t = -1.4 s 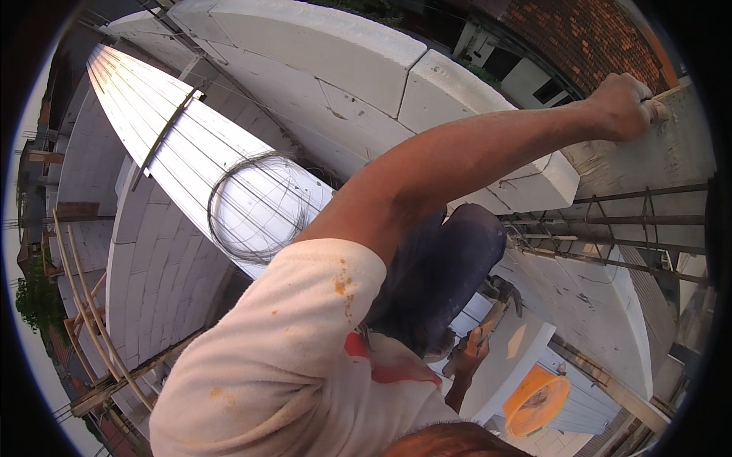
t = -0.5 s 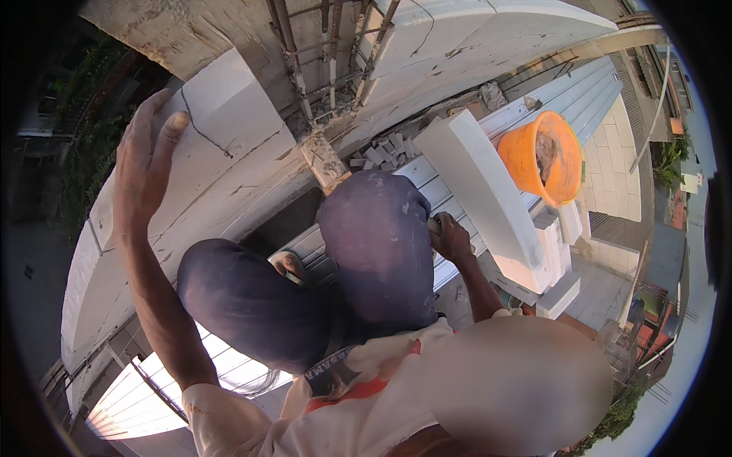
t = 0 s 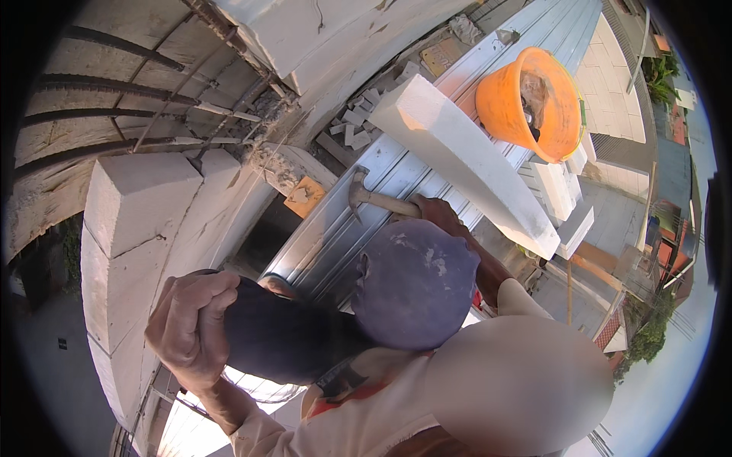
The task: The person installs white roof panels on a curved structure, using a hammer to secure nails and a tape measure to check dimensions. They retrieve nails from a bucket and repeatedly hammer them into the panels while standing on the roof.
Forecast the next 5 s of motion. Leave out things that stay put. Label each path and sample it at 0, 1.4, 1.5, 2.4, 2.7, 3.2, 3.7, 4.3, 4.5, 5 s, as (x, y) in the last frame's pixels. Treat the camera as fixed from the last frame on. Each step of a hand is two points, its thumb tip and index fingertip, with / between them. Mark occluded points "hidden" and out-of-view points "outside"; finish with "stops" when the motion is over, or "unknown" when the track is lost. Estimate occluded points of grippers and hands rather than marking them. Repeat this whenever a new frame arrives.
claw hammer with wooden handle: (382, 201) (323, 249) (322, 248) (324, 202) (324, 198) (325, 198) (326, 195) (331, 193) stops
left hand: (236, 287)/(226, 283) (345, 235)/(327, 236) (345, 233)/(326, 235) (341, 190)/(327, 203) (341, 188)/(326, 199) (342, 187)/(325, 198) (341, 182)/(326, 195) (349, 184)/(332, 191) stops
right hand: (401, 219)/(414, 209) (566, 120)/(561, 119) (566, 117)/(561, 115) (486, 82)/(482, 78) (492, 91)/(492, 88) (490, 109)/(488, 100) (485, 111)/(478, 88) (503, 84)/(500, 73) (493, 94)/(488, 85) (483, 104)/(476, 98)

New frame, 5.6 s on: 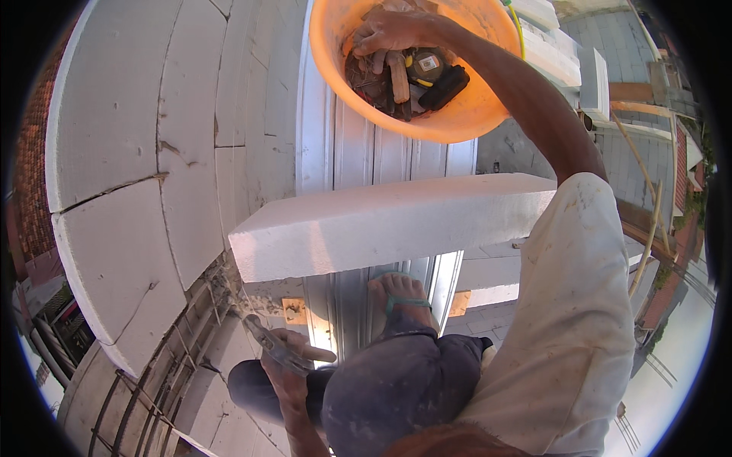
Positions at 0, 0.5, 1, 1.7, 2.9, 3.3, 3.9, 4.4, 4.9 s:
claw hammer with wooden handle: (287, 348) (289, 347) (291, 343) (290, 342) (291, 339) (291, 338) (290, 338) (296, 292) (330, 253)
crumpled clear plastic bag: (400, 9) (362, 20) (364, 16) hidden (380, 32) (369, 92) (388, 75) stops
left hand: (294, 334)/(296, 337) (297, 332)/(297, 334) (299, 329)/(297, 332) (303, 332)/(300, 333) (302, 329)/(301, 330) (302, 328)/(301, 330) (300, 337)/(301, 333) (285, 273)/(296, 260) (325, 195)/(313, 182)
right hand: (358, 51)/(356, 55) (357, 38)/(350, 44) (358, 23)/(357, 22) (385, 35)/(389, 22) (390, 53)/(398, 44) (385, 80)/(384, 75) (418, 58)/(421, 58) (424, 102)/(428, 80) (411, 50)/(410, 50)

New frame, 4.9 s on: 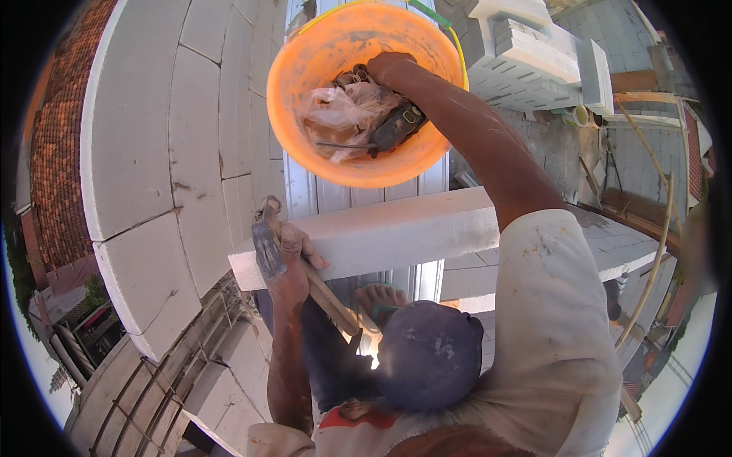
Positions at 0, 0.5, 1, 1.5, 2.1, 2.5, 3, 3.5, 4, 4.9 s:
crumpled clear plastic bag: (347, 113) (347, 113) (347, 113) (347, 113) (347, 113) (340, 100) (333, 93) (320, 92) (315, 87) (323, 91)
black and yellow tape measure: (384, 99) (384, 99) (384, 99) (384, 99) (384, 99) (384, 99) (376, 96) (366, 93) hidden hidden
left hand: (289, 226)/(289, 212) (296, 217)/(303, 216) (302, 212)/(311, 222) (302, 212)/(310, 223) (300, 212)/(291, 196) (295, 213)/(297, 209) (298, 212)/(309, 226) (297, 212)/(299, 206) (299, 215)/(286, 202) (307, 216)/(311, 226)
right hand: (381, 78)/(382, 77) (378, 84)/(382, 79) (379, 56)/(385, 61) (384, 42)/(380, 45) (389, 79)/(371, 51) (359, 74)/(345, 58) (404, 90)/(383, 74) (389, 77)/(370, 66) (366, 73)/(368, 54) (417, 106)/(414, 103)

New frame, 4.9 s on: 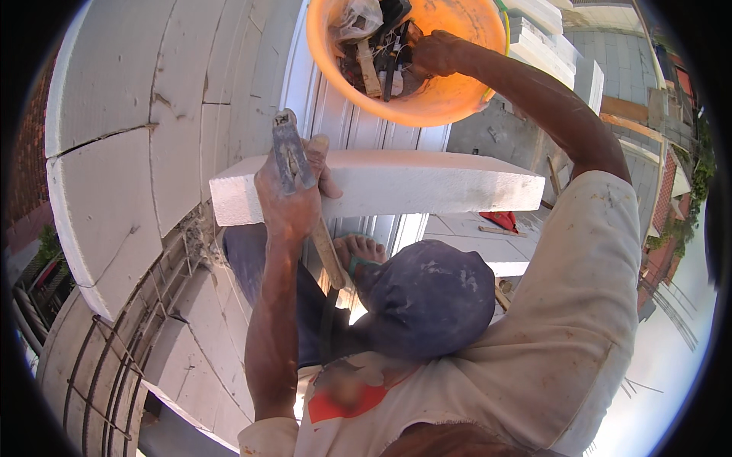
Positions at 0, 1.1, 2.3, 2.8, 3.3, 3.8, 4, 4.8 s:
claw hammer with wooden handle: (309, 206) (309, 203) (316, 197) (319, 190) (318, 195) (320, 195) (308, 202) hidden
small metal nail: hidden hidden hidden hidden (418, 29) (454, 83) (460, 86) hidden
left hand: (323, 141)/(319, 156) (323, 141)/(319, 156) (330, 143)/(322, 158) (335, 137)/(329, 149) (332, 133)/(328, 147) (335, 125)/(327, 149) (320, 126)/(317, 153) outside
right hand: (432, 67)/(429, 64) (423, 62)/(392, 48) (400, 46)/(403, 40) (389, 39)/(400, 34) (430, 47)/(430, 50) (460, 86)/(457, 75) (463, 82)/(459, 88) (482, 398)/(481, 407)

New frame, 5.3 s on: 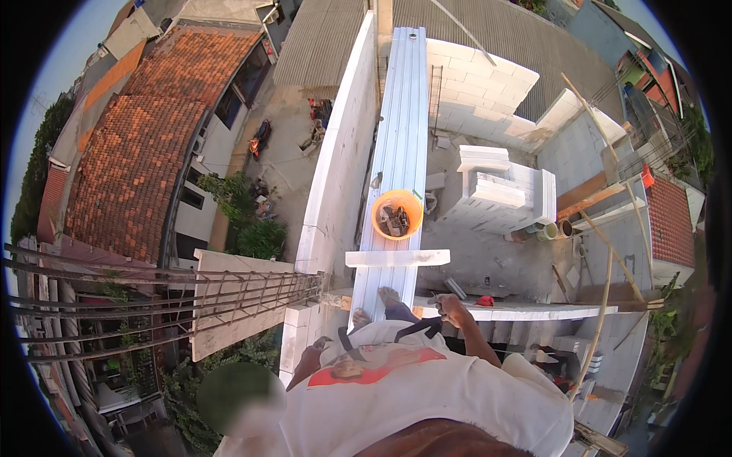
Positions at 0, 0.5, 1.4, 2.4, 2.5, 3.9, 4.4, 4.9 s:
claw hammer with wooden handle: hidden (331, 318) (360, 273) (473, 282) (474, 281) hidden hidden hidden
left hand: (335, 339)/(328, 340) (346, 294)/(354, 287) (368, 241)/(369, 238) (320, 344)/(323, 347) (321, 340)/(324, 343) (324, 346)/(326, 335) (323, 350)/(322, 340) (322, 347)/(324, 344)
right hand: (437, 299)/(428, 303) (367, 290)/(365, 270) (370, 282)/(361, 283) (479, 270)/(470, 283) (479, 269)/(471, 281) (538, 364)/(535, 362) (551, 360)/(549, 357) (553, 360)/(552, 358)

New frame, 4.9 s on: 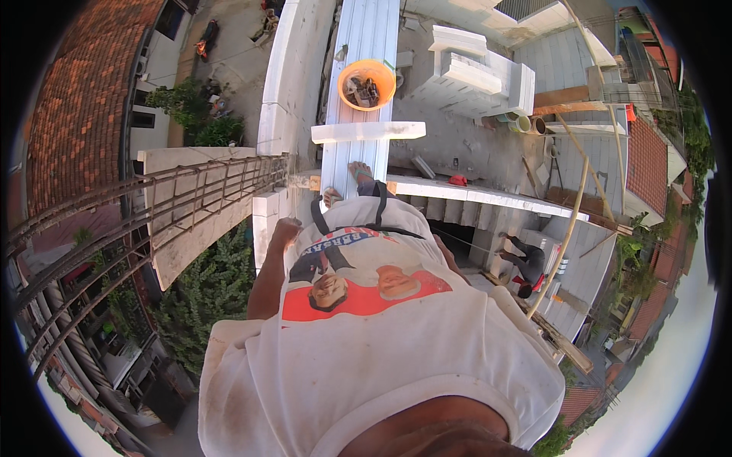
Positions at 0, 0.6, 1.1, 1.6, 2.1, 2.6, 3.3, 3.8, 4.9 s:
claw hammer with wooden handle: hidden hidden hidden (402, 172) (342, 197) (368, 253) (374, 242) (370, 237) (341, 233)
black and yellow tape measure: hidden hidden hidden hidden hidden (363, 86) (368, 86) (379, 88) (394, 86)
left hand: (297, 234)/(299, 230) (293, 230)/(293, 237) (284, 227)/(289, 237) (312, 196)/(317, 203) (326, 186)/(334, 190) (362, 242)/(364, 246) (371, 233)/(373, 237) (369, 229)/(371, 233) (339, 222)/(342, 228)
right hand: (542, 252)/(541, 250) (478, 229)/(475, 230) (418, 231)/(418, 236) (400, 181)/(406, 183) (342, 182)/(347, 187) (366, 95)/(367, 97) (358, 86)/(370, 87) (369, 91)/(378, 93) (390, 78)/(389, 85)

